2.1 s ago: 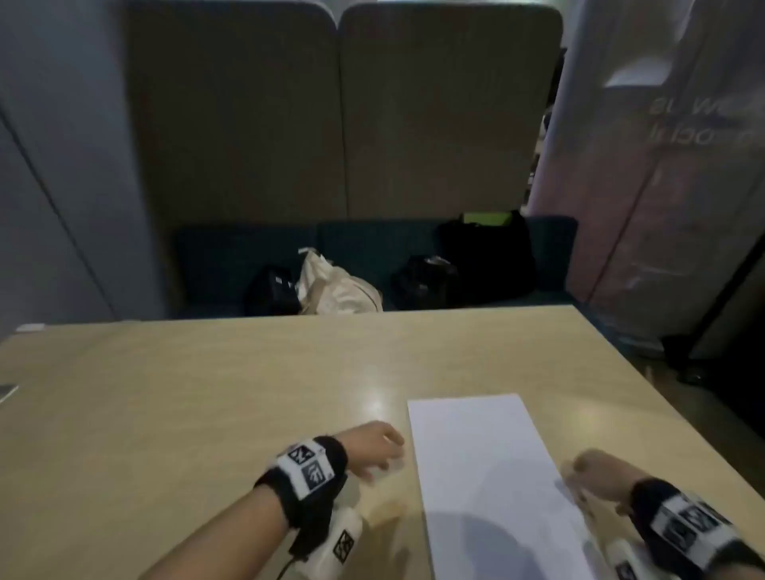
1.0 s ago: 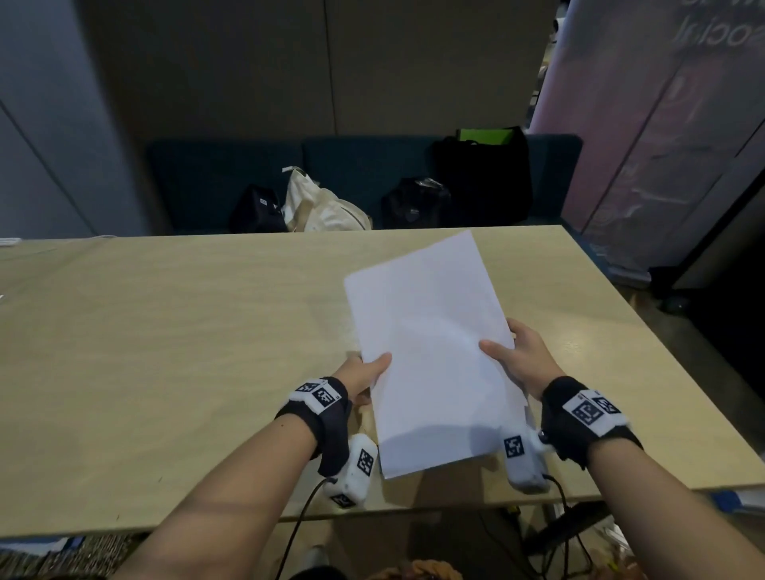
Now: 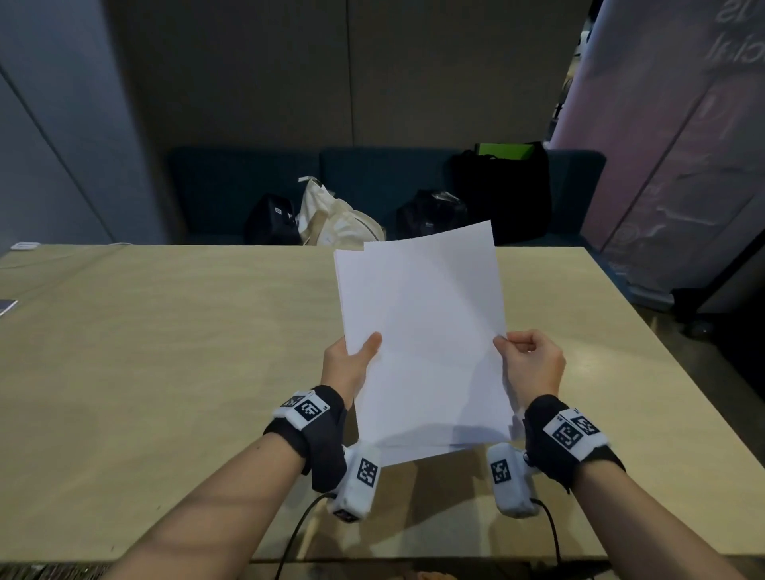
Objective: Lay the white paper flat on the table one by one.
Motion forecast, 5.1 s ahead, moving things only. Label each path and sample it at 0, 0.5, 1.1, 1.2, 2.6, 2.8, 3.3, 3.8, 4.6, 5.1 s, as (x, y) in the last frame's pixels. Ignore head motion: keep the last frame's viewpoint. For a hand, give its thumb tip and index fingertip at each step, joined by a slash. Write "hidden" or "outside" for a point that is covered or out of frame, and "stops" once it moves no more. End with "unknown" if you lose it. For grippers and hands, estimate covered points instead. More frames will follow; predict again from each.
stack of white paper: (421, 344) (404, 315) (410, 310) (416, 308) (414, 330) (418, 299) (425, 292) (424, 287) (383, 287) (326, 283)
white paper sheet: hidden (510, 322) (556, 333) (566, 322) (565, 305) stops
left hand: (378, 334)/(378, 334) (364, 296)/(362, 296) (374, 289)/(369, 291) (380, 286)/(374, 289) (377, 310)/(378, 299) (379, 292)/(372, 283) (387, 287)/(381, 277) (386, 285)/(378, 275) (328, 278)/(328, 274) (285, 275)/(284, 273)
right hand: (498, 336)/(504, 338) (569, 309)/(573, 300) (510, 334)/(511, 316) (521, 323)/(522, 307) (540, 323)/(541, 312) (540, 323)/(541, 313) (542, 322)/(544, 311) (478, 281)/(476, 293) (459, 268)/(456, 272) (497, 298)/(486, 289)

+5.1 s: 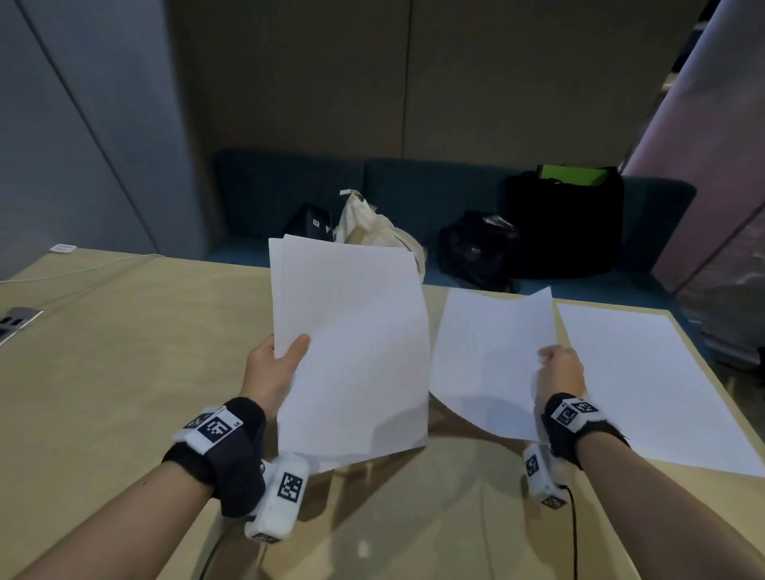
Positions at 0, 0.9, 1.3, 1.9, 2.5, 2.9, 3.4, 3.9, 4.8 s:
stack of white paper: (351, 350) (365, 360) (366, 362) (364, 360) (365, 358) (341, 349) (294, 347) (215, 325) (202, 314)
white paper sheet: (493, 362) (508, 358) (509, 360) (515, 361) stops
white paper sheet: hidden hidden hidden hidden hidden hidden (315, 331) (373, 329) (377, 341)
left hand: (306, 335)/(305, 327) (319, 342)/(318, 335) (321, 344)/(319, 336) (320, 344)/(318, 334) (316, 337)/(315, 329) (277, 338)/(286, 331) (230, 337)/(233, 329) (156, 330)/(157, 324) (147, 320)/(149, 315)
right hand: (558, 375)/(544, 359) (467, 393)/(473, 365) (468, 397)/(475, 368) (472, 397)/(478, 367) (430, 351)/(434, 341) (416, 327)/(421, 334) (380, 319)/(385, 316) (418, 328)/(416, 326) (426, 342)/(424, 340)

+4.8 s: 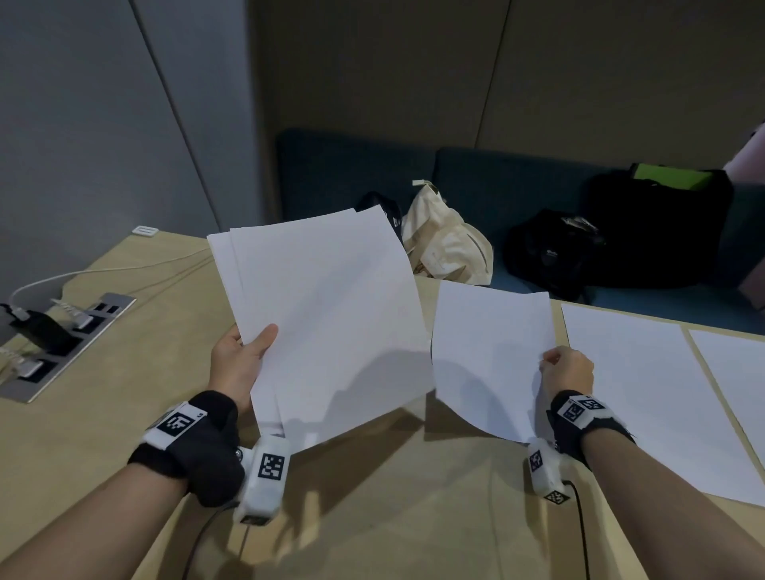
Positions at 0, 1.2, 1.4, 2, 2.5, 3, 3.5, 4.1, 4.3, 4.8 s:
stack of white paper: (327, 323) (357, 339) (358, 339) (362, 333) (350, 337) (238, 306) (222, 294) (234, 302) (238, 307) (253, 316)
white paper sheet: (493, 359) (503, 354) (504, 353) (512, 354) stops
white paper sheet: hidden hidden hidden hidden hidden (369, 298) (387, 339) (389, 331) (392, 327) (403, 320)
left hand: (277, 328)/(272, 320) (306, 337)/(303, 324) (308, 336)/(305, 323) (304, 329)/(301, 317) (285, 334)/(281, 322) (207, 328)/(195, 315) (175, 322)/(167, 312) (188, 326)/(173, 317) (191, 331)/(176, 320) (200, 333)/(188, 322)
right hand: (551, 365)/(545, 362) (484, 393)/(492, 364) (486, 395)/(494, 367) (445, 336)/(446, 336) (449, 316)/(453, 327) (430, 311)/(431, 311) (408, 351)/(411, 344) (363, 379)/(372, 360) (364, 383)/(373, 361) (367, 379)/(387, 366)

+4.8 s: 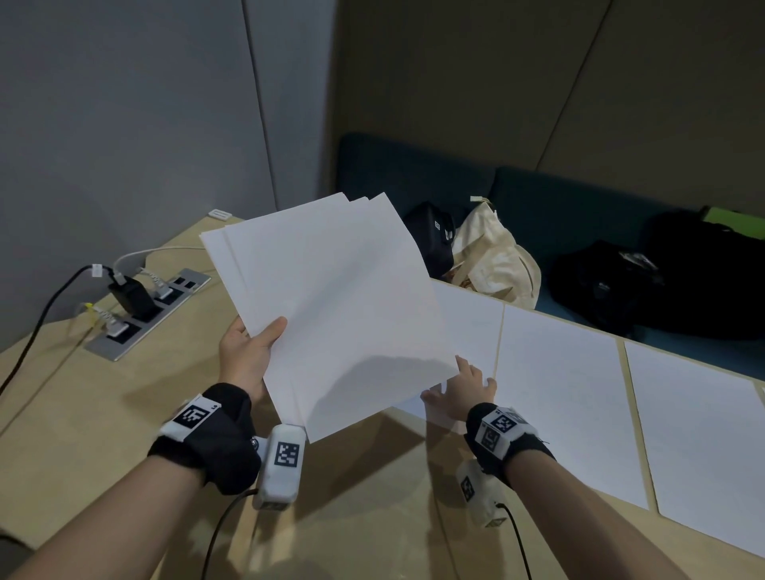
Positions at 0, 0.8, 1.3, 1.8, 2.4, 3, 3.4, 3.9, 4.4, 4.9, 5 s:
stack of white paper: (335, 311) (347, 317) (363, 324) (367, 367) (181, 264) (173, 275) (198, 283) (202, 290) (210, 296) (241, 305) (253, 320)
white paper sheet: (466, 335) (472, 330) (377, 318) stops
white paper sheet: hidden hidden hidden (434, 326) (374, 275) (332, 300) (336, 294) (338, 290) (341, 282) (277, 325) (277, 325)
left hand: (286, 320)/(278, 308) (294, 322)/(285, 308) (305, 322)/(297, 310) (326, 359)/(309, 340) (145, 290)/(129, 287) (127, 294)/(124, 287) (148, 301)/(142, 292) (151, 306)/(146, 298) (160, 309)/(154, 296) (183, 306)/(179, 294) (193, 308)/(191, 296)
right hand: (427, 388)/(444, 377) (442, 380)/(447, 355) (450, 332)/(462, 327) (507, 343)/(517, 348) (415, 313)/(412, 292) (333, 340)/(351, 334) (316, 343)/(324, 352) (307, 348)/(316, 329) (303, 352)/(318, 321) (353, 267)/(316, 298) (323, 287)/(314, 296)

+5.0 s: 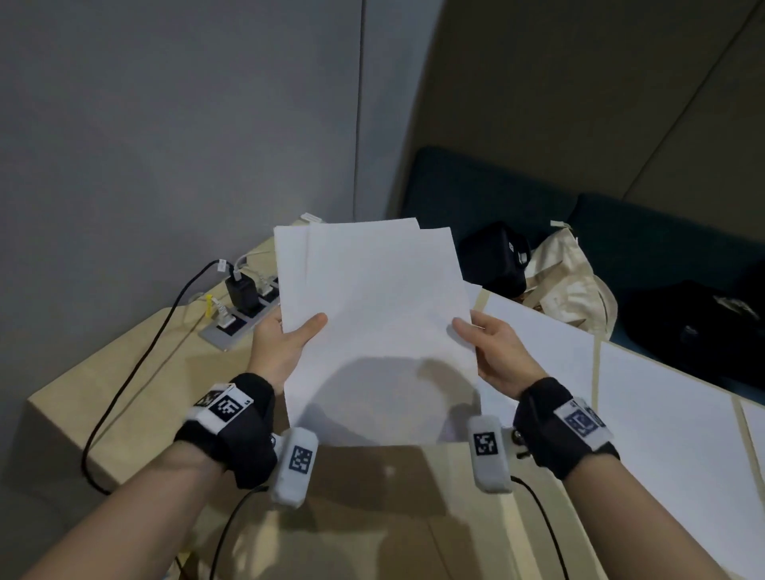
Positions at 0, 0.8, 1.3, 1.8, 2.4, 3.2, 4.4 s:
stack of white paper: (377, 332) (459, 384) (516, 419) (526, 429) (540, 429) (543, 437) (611, 560)
white paper sheet: hidden (362, 323) (313, 471) (312, 476) (297, 470) (295, 468) (283, 462)
left hand: (321, 314)/(317, 302) (365, 346)/(356, 364) (280, 419)/(268, 421) (375, 490)/(354, 419) (352, 515)/(338, 428) (347, 516)/(335, 427) (506, 502)/(486, 528)
right hand: (453, 310)/(438, 317) (535, 401)/(531, 381) (577, 440)/(587, 432) (592, 466)/(591, 454) (604, 467)/(602, 459) (611, 478)/(609, 467) outside

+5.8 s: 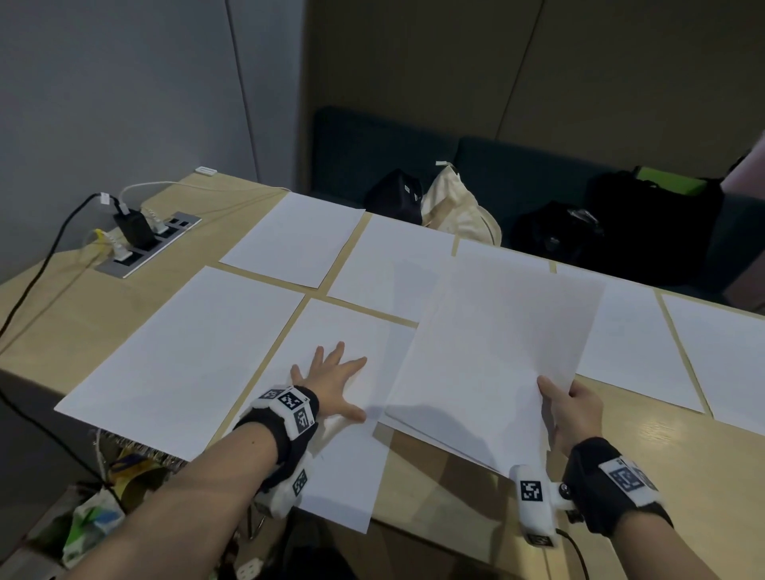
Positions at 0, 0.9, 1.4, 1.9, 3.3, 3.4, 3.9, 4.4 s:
stack of white paper: (493, 359) (491, 361) (530, 373) (663, 410) (681, 422) (680, 422) (672, 418) (641, 427)
white paper sheet: hidden hidden hidden (510, 456) (509, 465) (509, 465) (507, 466) (497, 466)
left hand: (366, 418)/(363, 356) (393, 338)/(380, 322) (456, 355)/(441, 343) (440, 411)/(445, 402) (494, 483)/(491, 407) (494, 483)/(491, 407) (492, 483)/(486, 406) (574, 398)/(559, 385)
right hand: (539, 380)/(545, 378) (541, 379)/(540, 375) (586, 390)/(578, 388) (716, 441)/(711, 437) (738, 464)/(730, 459) (737, 464)/(731, 459) (734, 459)/(726, 453) (703, 445)/(686, 436)

